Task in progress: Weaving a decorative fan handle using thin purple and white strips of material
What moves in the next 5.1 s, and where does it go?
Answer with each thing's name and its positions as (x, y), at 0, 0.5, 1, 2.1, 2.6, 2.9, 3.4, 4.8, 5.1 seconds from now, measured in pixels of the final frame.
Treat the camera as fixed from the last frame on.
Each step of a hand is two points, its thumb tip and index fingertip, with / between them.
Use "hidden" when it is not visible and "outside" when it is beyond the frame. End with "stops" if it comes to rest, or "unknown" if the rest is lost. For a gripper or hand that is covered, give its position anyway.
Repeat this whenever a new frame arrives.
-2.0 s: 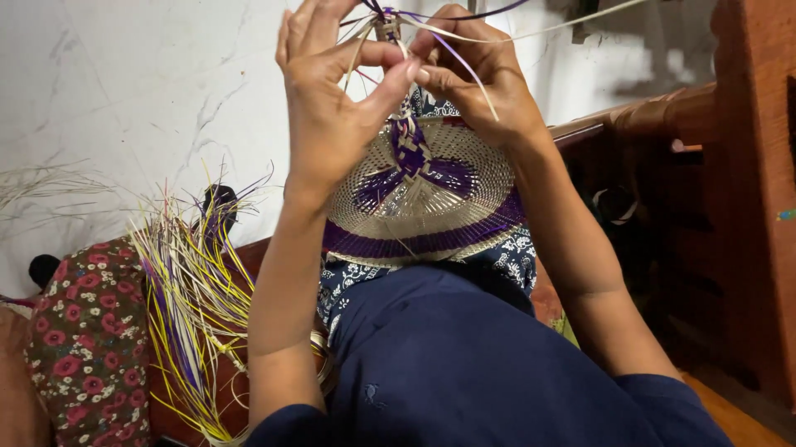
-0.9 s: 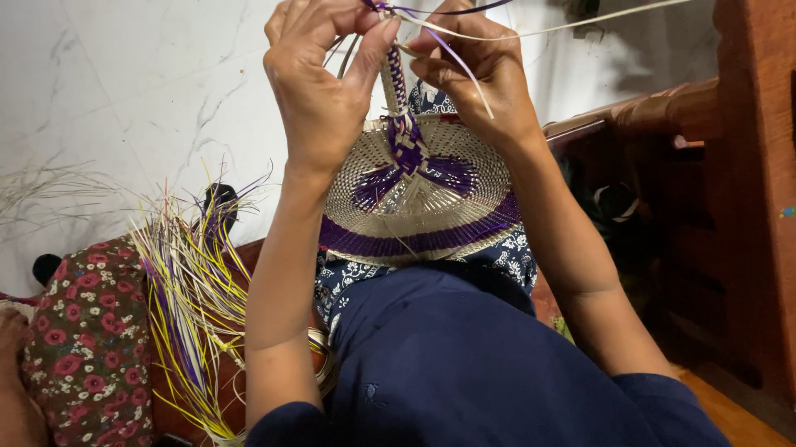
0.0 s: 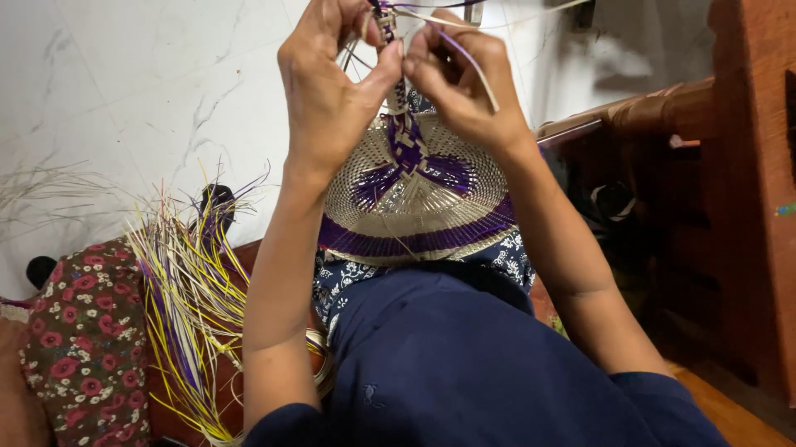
purple and cream woven fan: (410, 173) (367, 185) (360, 193) (365, 205) (364, 204) (362, 204) (358, 205) (371, 201) (373, 202)
left hand: (392, 42)/(373, 37) (317, 52)/(295, 25) (291, 54)/(291, 43) (296, 78)/(299, 59) (316, 73)/(314, 82) (337, 107)/(316, 94) (279, 58)/(266, 61) (335, 84)/(321, 39) (332, 64)/(327, 44)
right hand: (408, 64)/(413, 68) (369, 135)/(351, 120) (347, 89)/(318, 61) (331, 82)/(327, 73) (328, 81)/(332, 75) (326, 84)/(326, 74) (332, 75)/(328, 73) (372, 123)/(389, 142) (382, 105)/(353, 74)

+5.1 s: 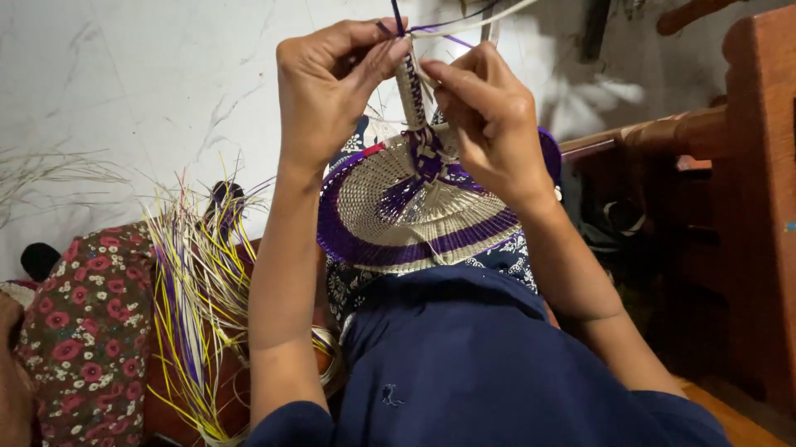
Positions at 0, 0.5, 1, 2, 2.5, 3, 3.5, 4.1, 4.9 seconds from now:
thin wooden weaving pick: hidden hidden hidden (409, 64) (415, 68) (427, 66) (428, 69) (454, 96) hidden
left hand: (408, 46)/(405, 27) (402, 51)/(397, 30) (388, 37)/(383, 34) (387, 38)/(375, 39) (394, 37)/(383, 46) (391, 39)/(380, 45) (396, 43)/(386, 50) (417, 70)/(402, 15) (410, 56)/(403, 27)
right hand: (443, 91)/(423, 58) (431, 83)/(415, 55) (425, 64)/(419, 56) (430, 62)/(418, 54) (430, 72)/(422, 64) (426, 71)/(425, 58) (407, 82)/(424, 57) (446, 95)/(451, 106) (428, 83)/(418, 60)

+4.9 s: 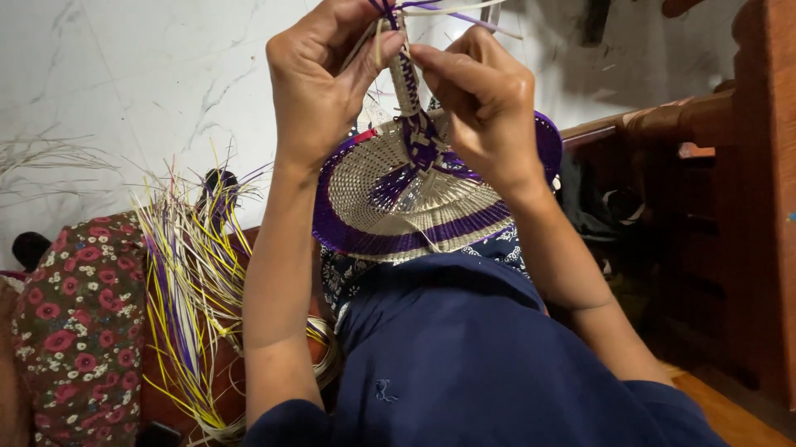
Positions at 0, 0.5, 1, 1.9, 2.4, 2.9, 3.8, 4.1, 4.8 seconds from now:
purple and cream woven fan: (424, 170) (428, 167) (426, 170) (427, 170) (429, 167) (411, 168) (384, 182) (375, 188) (351, 202)
left hand: (404, 39)/(396, 7) (401, 26)/(357, 24) (434, 78)/(414, 71) (406, 35)/(390, 40) (412, 35)/(398, 45) (389, 26)/(373, 41) (317, 50)/(322, 40) (306, 64)/(309, 48) (246, 29)/(251, 97)
right hand: (424, 68)/(413, 44) (437, 47)/(431, 42) (438, 54)/(424, 45) (431, 55)/(426, 46) (411, 52)/(429, 48) (430, 112)/(447, 58) (366, 69)/(344, 46) (354, 76)/(333, 53) (309, 97)/(303, 80)

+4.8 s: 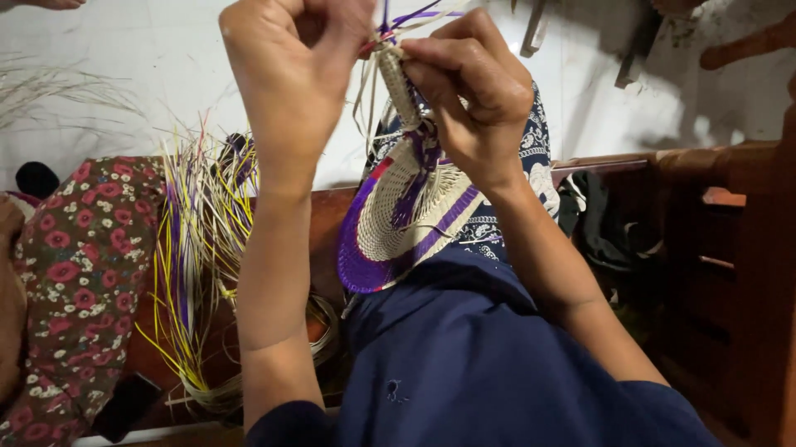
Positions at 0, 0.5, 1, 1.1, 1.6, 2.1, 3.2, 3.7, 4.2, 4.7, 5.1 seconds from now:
thin wooden weaving pick: hidden hidden (407, 42) (408, 42) (417, 55) hidden hidden hidden (411, 54) (413, 54) (417, 51)
left hand: outside/(352, 50) (430, 84)/(414, 86) (377, 7)/(364, 29) (380, 13)/(368, 29) (396, 23)/(387, 30) (420, 36)/(370, 1) (426, 41)/(417, 24) (397, 43)/(394, 31) (426, 78)/(420, 82) (398, 30)/(388, 31) (400, 26)/(390, 34)
right hand: (407, 60)/(409, 42) (411, 42)/(405, 29) (412, 46)/(412, 36) (415, 42)/(415, 37) (414, 60)/(417, 52) (440, 45)/(452, 62) (447, 68)/(434, 45) (425, 68)/(428, 60) (423, 57)/(423, 49) (426, 52)/(430, 51) (430, 53)/(433, 49)

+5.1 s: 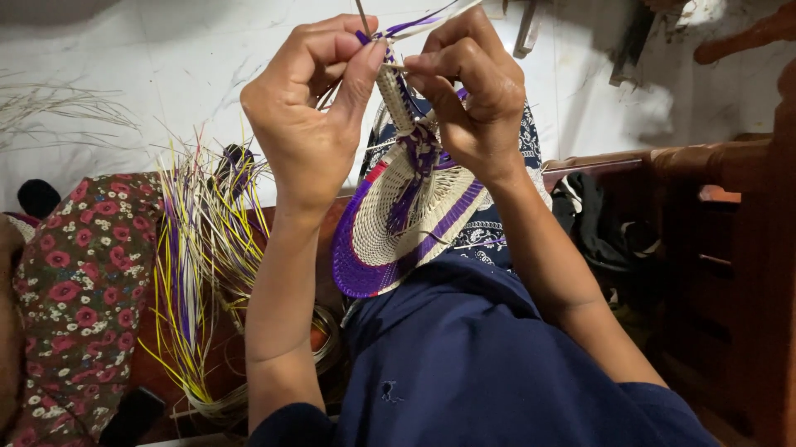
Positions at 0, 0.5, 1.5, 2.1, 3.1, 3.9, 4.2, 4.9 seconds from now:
purple and cream woven fan: (417, 178) (422, 178) (419, 181) (421, 182) (419, 181) (423, 176) (429, 181) (439, 175)
thin wooden weaving pick: (397, 67) (432, 82) (416, 87) hidden hidden hidden hidden hidden
left hand: (376, 46)/(367, 53) (401, 53)/(388, 54) (390, 63)/(380, 42) (394, 65)/(379, 43) (390, 73)/(374, 69) (388, 53)/(382, 58) (405, 67)/(393, 67) (439, 58)/(424, 15)
right hand: (410, 69)/(413, 65) (406, 88)/(425, 73) (421, 104)/(416, 70) (420, 90)/(410, 68) (413, 82)/(407, 72) (408, 89)/(429, 63) (420, 83)/(432, 73) (464, 82)/(454, 40)

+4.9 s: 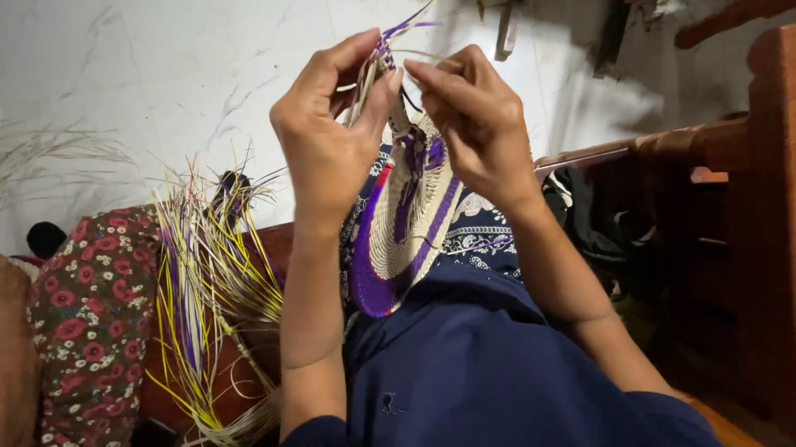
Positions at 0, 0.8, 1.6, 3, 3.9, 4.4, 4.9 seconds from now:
thin wooden weaving pick: hidden hidden hidden (383, 74) (405, 84) (416, 89) (409, 84)
left hand: (397, 75)/(377, 38) (403, 63)/(401, 44) (389, 72)/(391, 73) (365, 50)/(354, 51) (386, 73)/(380, 36) (399, 63)/(391, 44) (396, 65)/(388, 49)
right hand: (427, 95)/(410, 57) (427, 86)/(419, 63) (402, 85)/(397, 80) (396, 71)/(393, 75) (429, 123)/(446, 129) (423, 99)/(418, 64) (423, 90)/(408, 72)

